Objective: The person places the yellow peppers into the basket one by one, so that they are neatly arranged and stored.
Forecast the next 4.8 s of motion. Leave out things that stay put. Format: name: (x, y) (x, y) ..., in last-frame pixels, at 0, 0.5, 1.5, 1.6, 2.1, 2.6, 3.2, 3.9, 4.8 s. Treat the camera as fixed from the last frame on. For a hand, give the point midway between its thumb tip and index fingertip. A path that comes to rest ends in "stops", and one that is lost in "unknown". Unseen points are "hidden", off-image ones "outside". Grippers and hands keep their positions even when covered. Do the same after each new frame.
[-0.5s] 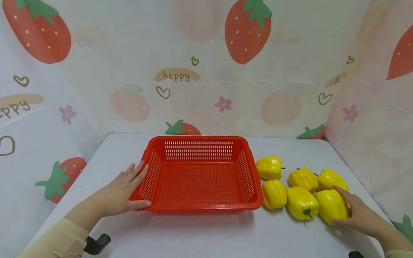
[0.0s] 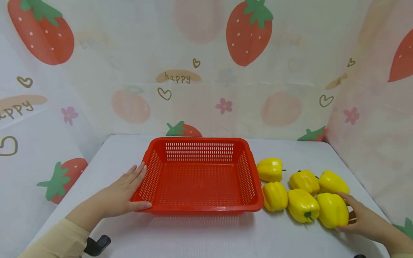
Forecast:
yellow bell pepper: (332, 210) (331, 209) (333, 187) (331, 182) (307, 166) (282, 152) (254, 144) (226, 146) (201, 150)
right hand: (323, 203) (320, 202) (323, 182) (322, 178) (299, 162) (276, 150) (250, 142) (223, 143) (200, 149)

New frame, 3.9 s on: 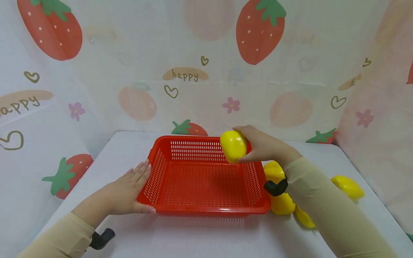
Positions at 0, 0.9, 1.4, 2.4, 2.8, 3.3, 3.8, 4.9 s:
yellow bell pepper: (233, 146) (207, 150) (193, 154) (173, 163) (172, 166) (172, 165) stops
right hand: (230, 143) (205, 148) (192, 151) (174, 160) (174, 163) (175, 162) (175, 164) (179, 155)

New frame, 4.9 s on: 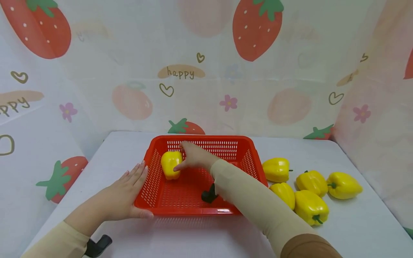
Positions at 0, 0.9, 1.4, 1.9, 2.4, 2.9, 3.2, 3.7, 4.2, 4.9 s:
right hand: (176, 155) (194, 132) (206, 129) (237, 128) (271, 136) (292, 153) (306, 158) (326, 162) (334, 170) (330, 176)

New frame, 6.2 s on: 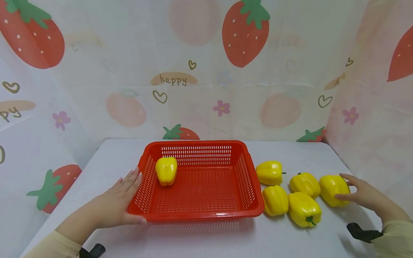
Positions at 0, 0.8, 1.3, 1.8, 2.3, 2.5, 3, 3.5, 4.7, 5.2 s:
yellow bell pepper: (334, 191) (334, 190) (332, 189) (333, 189) (334, 183) (333, 177) (321, 166) (310, 156) (256, 147) (233, 149)
right hand: (325, 180) (326, 184) (324, 183) (325, 183) (327, 177) (324, 172) (314, 162) (304, 152) (255, 144) (233, 146)

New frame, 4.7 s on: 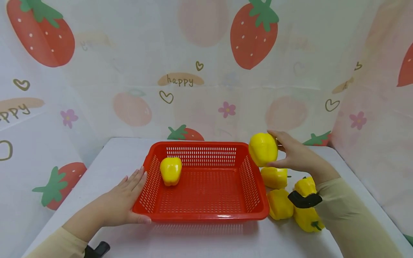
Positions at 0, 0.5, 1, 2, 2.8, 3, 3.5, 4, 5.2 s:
yellow bell pepper: (263, 149) (240, 151) (215, 157) (183, 175) (174, 187) (172, 193) (169, 198) (171, 199) (167, 199)
right hand: (260, 146) (239, 148) (215, 153) (183, 169) (175, 182) (173, 187) (170, 192) (173, 192) (178, 179)

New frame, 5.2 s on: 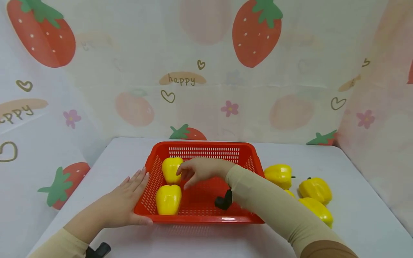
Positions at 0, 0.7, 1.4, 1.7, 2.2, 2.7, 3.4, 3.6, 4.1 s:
right hand: (180, 179) (200, 160) (243, 151) (260, 152) (288, 159) (307, 166) (313, 175) (311, 176) (306, 181)

